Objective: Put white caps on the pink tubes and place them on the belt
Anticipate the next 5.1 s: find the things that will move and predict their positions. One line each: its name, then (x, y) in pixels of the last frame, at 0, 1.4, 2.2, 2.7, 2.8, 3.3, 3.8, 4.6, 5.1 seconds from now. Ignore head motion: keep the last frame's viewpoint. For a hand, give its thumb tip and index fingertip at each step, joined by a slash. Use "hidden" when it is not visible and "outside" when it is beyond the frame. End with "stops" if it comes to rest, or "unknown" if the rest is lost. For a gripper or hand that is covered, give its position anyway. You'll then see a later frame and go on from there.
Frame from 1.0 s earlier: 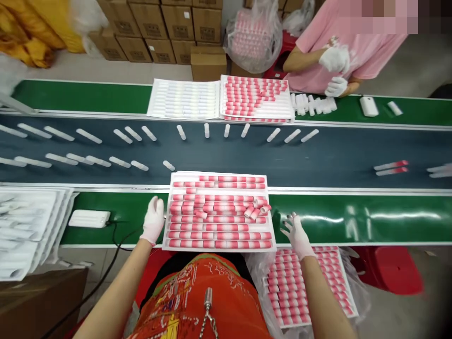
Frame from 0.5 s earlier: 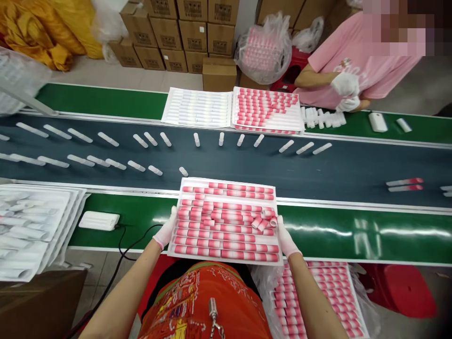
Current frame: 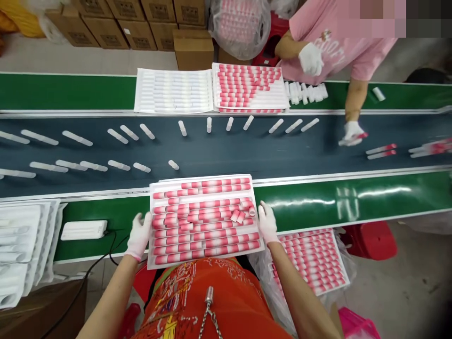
white tube: (174, 165) (214, 198) (215, 208) (220, 217) (220, 212) (225, 151) (255, 149) stops
white tube: (142, 168) (142, 168) (142, 168) (142, 168) (142, 168) (142, 168) (175, 165) (227, 219) (235, 220)
pink cap: hidden (229, 197) hidden hidden hidden (227, 145) (258, 145) stops
pink cap: hidden hidden hidden hidden hidden hidden (233, 203) (254, 217) (250, 210)
left hand: (150, 209)/(139, 206) (211, 202)/(216, 193) (216, 205)/(219, 200) (217, 205)/(218, 204) (219, 203)/(219, 203) (174, 170)/(161, 162) (177, 168)/(178, 168) (214, 205)/(217, 193) (224, 207)/(224, 200)
right hand: (262, 208)/(259, 202) (235, 199)/(228, 185) (215, 206)/(211, 193) (215, 205)/(213, 203) (214, 202)/(213, 204) (227, 155)/(226, 152) (236, 223)/(234, 218) (233, 198)/(227, 185) (226, 205)/(223, 187)

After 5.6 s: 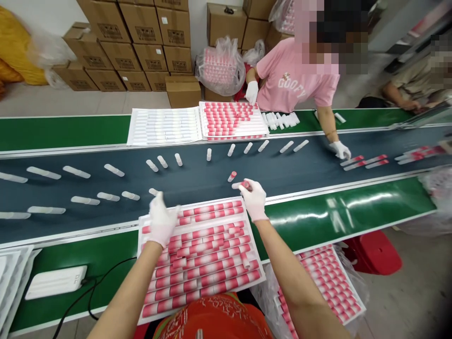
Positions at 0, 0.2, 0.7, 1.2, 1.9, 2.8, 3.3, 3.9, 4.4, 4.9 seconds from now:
white tube: (155, 193) (155, 193) (164, 189) (191, 226) (202, 241) (226, 174) (235, 176) stops
white tube: (131, 196) (131, 196) (131, 196) (131, 196) (131, 196) (131, 196) (163, 189) (204, 192) (220, 184) (211, 217)
pink cap: (246, 185) (238, 181) (273, 180) stops
pink cap: hidden hidden hidden (241, 232) (212, 238) (230, 171) (239, 172) stops
pink cap: hidden hidden hidden hidden hidden hidden hidden (232, 207) (253, 207) (231, 203)
left hand: (182, 207)/(168, 193) (168, 195)/(149, 187) (169, 190)/(168, 188) (199, 226)/(203, 222) (208, 241)/(211, 237) (164, 197)/(142, 187) (164, 192)/(163, 189) (194, 192)/(186, 191) (221, 189)/(219, 186) (213, 225)/(214, 218)
right hand: (238, 190)/(237, 185) (235, 183)/(235, 181) (249, 257)/(247, 241) (239, 233)/(237, 217) (213, 224)/(210, 202) (228, 174)/(226, 170) (234, 225)/(230, 224) (228, 207)/(226, 205) (250, 209)/(253, 199) (234, 206)/(232, 193)

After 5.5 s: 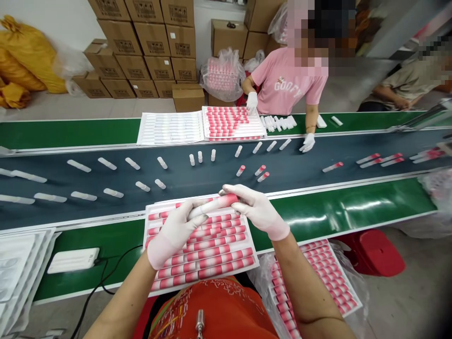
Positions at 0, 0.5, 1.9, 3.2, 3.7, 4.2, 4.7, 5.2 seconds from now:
white tube: (208, 206) (212, 210) (255, 171) stops
white tube: (160, 184) (160, 184) (171, 178) (200, 204) (197, 186) (221, 167) (228, 172) (228, 172)
white tube: (143, 186) (143, 186) (143, 186) (143, 186) (143, 186) (162, 186) (180, 186) (197, 198)
pink cap: (228, 200) (220, 205) (259, 167) stops
pink cap: hidden hidden (232, 206) (199, 192) (197, 177) (223, 165) (231, 168) (231, 168)
left hand: (205, 213)/(205, 207) (215, 214)/(215, 211) (177, 181)/(173, 176) (209, 218)/(211, 213) unknown
right hand: (232, 205)/(222, 187) (208, 213)/(214, 204) (233, 222)/(230, 218) (202, 213)/(203, 207) (205, 197)/(206, 191) (228, 175)/(231, 170) (236, 208)/(234, 207) (236, 207)/(233, 205)

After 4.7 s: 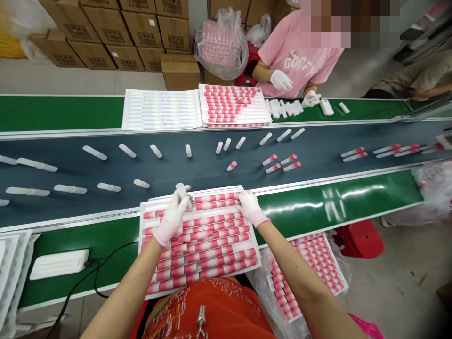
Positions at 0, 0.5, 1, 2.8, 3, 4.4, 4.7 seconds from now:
white tube: (182, 192) (206, 210) (223, 215) (253, 169) hidden (264, 169) (264, 169)
white tube: (141, 184) (141, 184) (141, 184) (141, 184) (172, 171) (221, 221) (216, 219)
pink cap: (239, 201) (238, 200) (240, 202) (257, 167) hidden (270, 166) (270, 166)
pink cap: hidden hidden hidden hidden hidden (232, 206) (217, 212)
left hand: (189, 195)/(189, 187) (208, 209)/(206, 211) (215, 215)/(216, 212) (172, 179)/(149, 170) (173, 179)/(169, 177) (225, 219)/(213, 228) (222, 217)/(218, 224)
right hand: (239, 203)/(237, 202) (239, 203)/(236, 201) (237, 205)/(230, 192) (251, 166)/(252, 164) unknown

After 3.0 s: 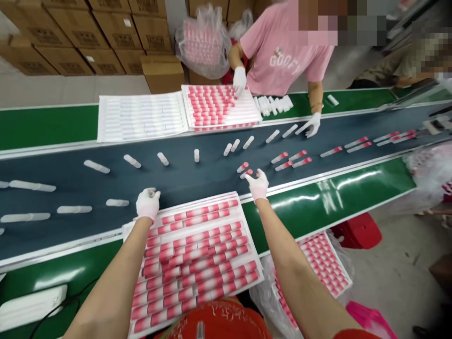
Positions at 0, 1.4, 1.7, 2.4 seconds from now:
white tube: (152, 193) (208, 257) (203, 251) (230, 173)
white tube: (117, 202) (117, 202) (117, 202) (140, 198)
pink cap: hidden (224, 228) (208, 236) (234, 169)
left hand: (160, 195)/(155, 193) (216, 246)/(203, 258) (214, 240)/(210, 250) (150, 199)/(140, 193)

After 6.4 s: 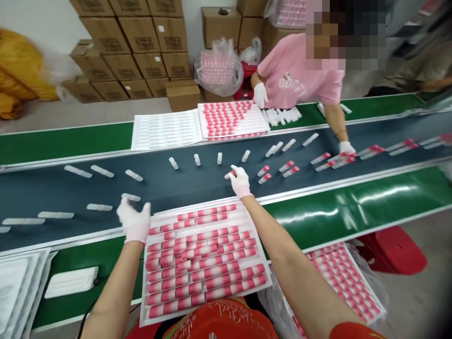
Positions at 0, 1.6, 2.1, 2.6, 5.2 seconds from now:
white tube: (131, 197) (198, 223) (238, 181) (232, 175) (232, 175)
white tube: (99, 207) (99, 207) (99, 207) hidden (234, 177)
white tube: (56, 215) (56, 215) (56, 215) (56, 215) (132, 191)
pink cap: hidden (181, 219) (244, 179) (233, 171) (233, 171)
left hand: (153, 204)/(132, 197) (208, 229)/(213, 221) unknown
right hand: (231, 176)/(229, 168) (219, 215)/(214, 197) (243, 184)/(245, 177) (239, 195)/(242, 186) (226, 224)/(221, 219)

